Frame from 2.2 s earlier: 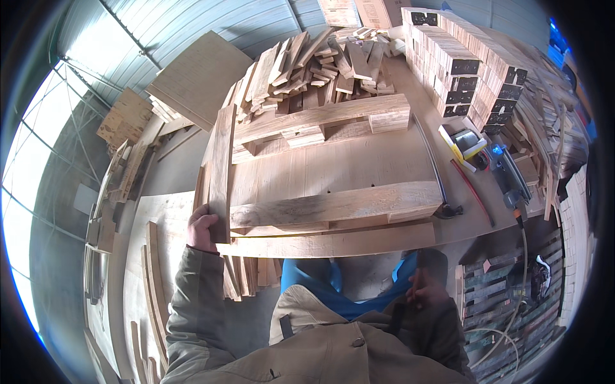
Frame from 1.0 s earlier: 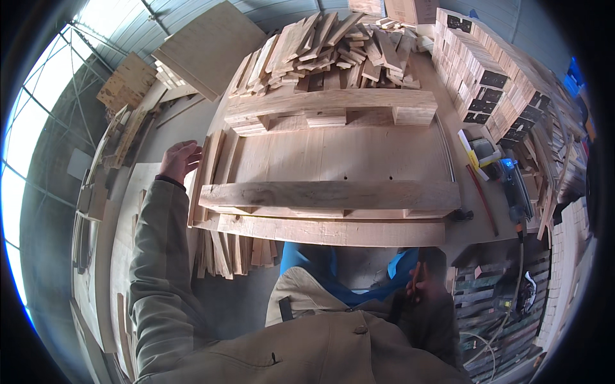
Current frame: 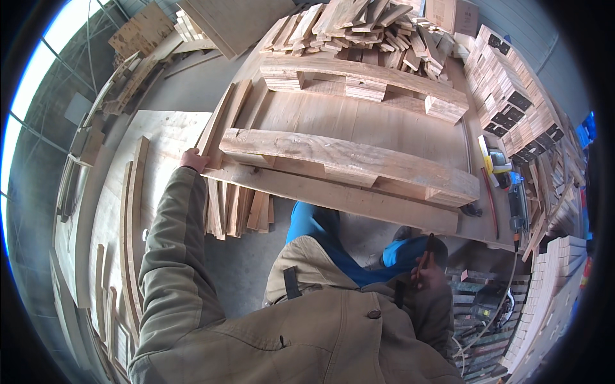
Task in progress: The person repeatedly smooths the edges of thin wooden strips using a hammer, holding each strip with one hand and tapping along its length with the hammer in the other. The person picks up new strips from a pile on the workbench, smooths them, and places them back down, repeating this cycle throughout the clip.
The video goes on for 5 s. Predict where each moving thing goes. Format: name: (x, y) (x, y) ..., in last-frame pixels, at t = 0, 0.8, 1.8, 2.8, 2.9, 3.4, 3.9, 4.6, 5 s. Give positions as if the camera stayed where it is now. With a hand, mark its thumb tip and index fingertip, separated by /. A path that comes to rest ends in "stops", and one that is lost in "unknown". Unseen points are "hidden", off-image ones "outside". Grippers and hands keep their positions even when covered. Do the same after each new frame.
pale wooden strip: (215, 122) (208, 129) (287, 124) (266, 238) (277, 246) (304, 252) (297, 254) (299, 260) (306, 267)
left hand: (207, 158)/(196, 151) (193, 157)/(193, 152) (202, 171)/(200, 150) (188, 145)/(199, 140) (205, 154)/(217, 146) (236, 180)/(263, 180) (253, 205)/(274, 206) (263, 233)/(280, 224) (271, 248)/(285, 223)

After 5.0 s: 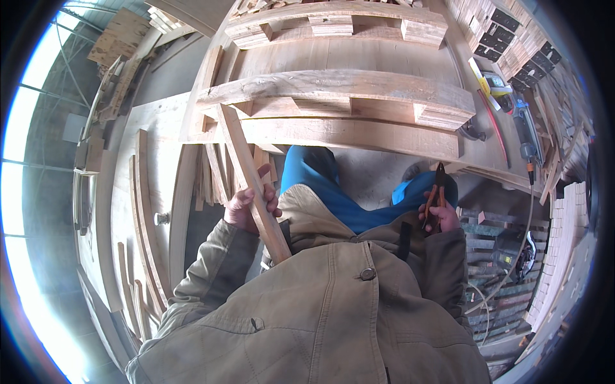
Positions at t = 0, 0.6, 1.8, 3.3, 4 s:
orange-handled pliers: (437, 191) (437, 192) (405, 190) (401, 192) (399, 193)
pale wooden strip: (254, 188) (309, 166) (341, 185) stops
left hand: (250, 191)/(269, 168) (304, 221)/(312, 167) (326, 223)/(339, 190) (326, 224)/(337, 197) (327, 227)/(337, 198)
right hand: (433, 209)/(427, 194) (426, 215)/(429, 191) (422, 215)/(418, 197) (418, 219)/(414, 198) (409, 215)/(411, 205)

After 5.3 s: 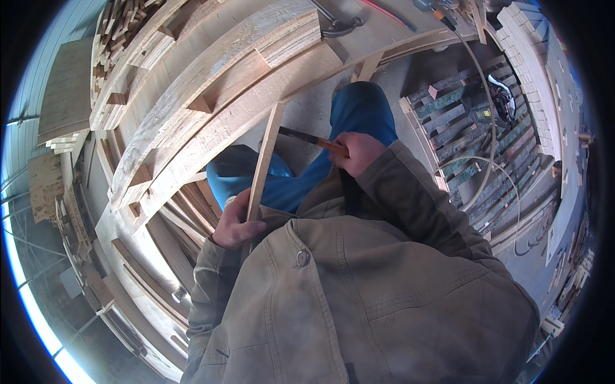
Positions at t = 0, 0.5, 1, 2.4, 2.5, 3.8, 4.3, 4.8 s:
orange-handled pliers: (317, 141) (320, 140) (324, 139) (293, 124) (294, 125) (311, 114) (307, 105) (312, 108)
pale wooden strip: (259, 180) (262, 177) (264, 172) (250, 142) (250, 141) (267, 138) (275, 127) (283, 122)
left hand: (264, 227)/(262, 190) (266, 227)/(263, 188) (269, 229)/(260, 184) (267, 207)/(257, 161) (265, 207)/(258, 162) (280, 205)/(268, 156) (291, 190)/(277, 147) (300, 183)/(285, 140)
right hand: (330, 158)/(337, 148) (334, 156)/(341, 151) (334, 154)/(341, 150) (301, 145)/(302, 137) (304, 145)/(305, 137) (312, 142)/(306, 133) (301, 135)/(294, 130) (298, 134)/(290, 133)

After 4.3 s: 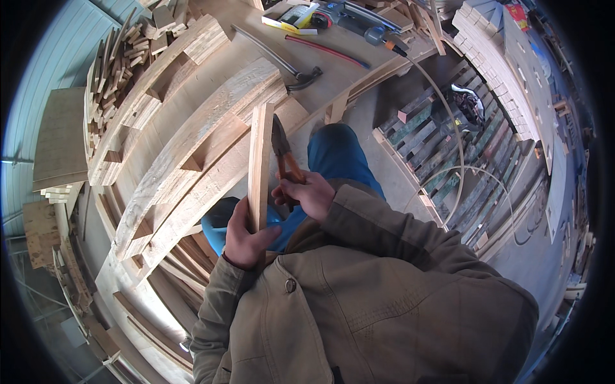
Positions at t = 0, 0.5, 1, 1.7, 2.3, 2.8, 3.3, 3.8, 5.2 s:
orange-handled pliers: (283, 156) (288, 158) (284, 159) (291, 156) (332, 144) (303, 179) (320, 158) (322, 157) (322, 153)
pale wooden strip: (258, 179) (264, 174) (266, 173) (267, 177) (206, 200) (211, 209) (195, 201) (130, 161) (102, 62)
left hand: (278, 232)/(262, 196) (286, 225)/(268, 189) (288, 223)/(270, 190) (288, 231)/(271, 199) (234, 241)/(224, 200) (238, 245)/(225, 206) (226, 244)/(206, 206) (152, 199)/(139, 167) (92, 105)/(97, 117)
right hand: (282, 183)/(275, 179) (279, 183)/(272, 182) (270, 182)/(266, 177) (290, 188)/(287, 176) (335, 173)/(330, 163) (323, 191)/(316, 176) (327, 184)/(319, 176) (329, 180)/(320, 175) (328, 176)/(320, 175)

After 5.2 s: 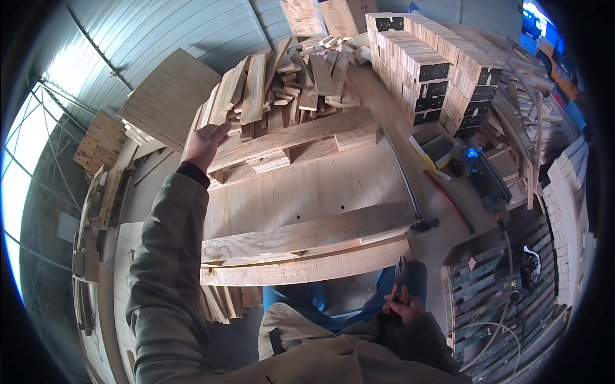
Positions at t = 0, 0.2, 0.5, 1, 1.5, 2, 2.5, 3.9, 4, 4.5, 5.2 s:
pale wooden strip: (254, 88) (254, 88) (258, 72) (258, 70) (258, 70) (258, 70) (258, 70) hidden hidden hidden hidden
thin pale wooden strip: (180, 221) (180, 221) (180, 221) (180, 221) (180, 221) (180, 224) (175, 224) (311, 279) (328, 292) (324, 291) (334, 290)
left hand: (227, 124)/(225, 137) (250, 124)/(246, 138) (258, 101)/(256, 107) (235, 148)/(229, 139) (163, 235)/(157, 229) (191, 265)/(174, 253) (181, 259)/(177, 254) (270, 350)/(290, 320) (275, 351)/(298, 322) (269, 340)/(294, 318) (288, 331)/(295, 312)
right hand: (393, 304)/(387, 299) (394, 305)/(388, 300) (394, 306)/(388, 302) (394, 304)/(388, 299) (396, 304)/(392, 297) (398, 303)/(395, 295) (398, 303)/(395, 296) (393, 306)/(390, 299) (392, 307)/(390, 300) (388, 311)/(385, 305) (397, 307)/(402, 294)

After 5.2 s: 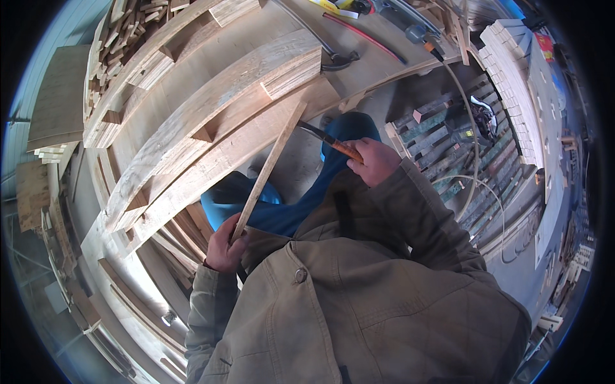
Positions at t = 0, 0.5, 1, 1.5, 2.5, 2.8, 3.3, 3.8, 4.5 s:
orange-handled pliers: (332, 142) (331, 141) (331, 140) (331, 141) (329, 148) (326, 150) (316, 147) (318, 147) (316, 138)
thin pale wooden strip: (268, 169) (267, 169) (266, 169) (266, 169) (269, 169) (269, 170) (270, 166) (272, 165) (282, 157)
left hand: (243, 239)/(241, 215) (246, 236)/(241, 215) (243, 235)/(239, 215) (243, 235)/(239, 216) (241, 238)/(238, 216) (244, 238)/(243, 219) (257, 241)/(257, 221) (256, 238)/(254, 219) (266, 232)/(260, 211)
right hand: (349, 163)/(349, 147) (349, 161)/(349, 145) (350, 160)/(349, 145) (347, 161)/(352, 151) (338, 168)/(345, 160) (335, 172)/(339, 164) (320, 172)/(325, 164) (323, 173)/(322, 164) (306, 167)/(302, 159)

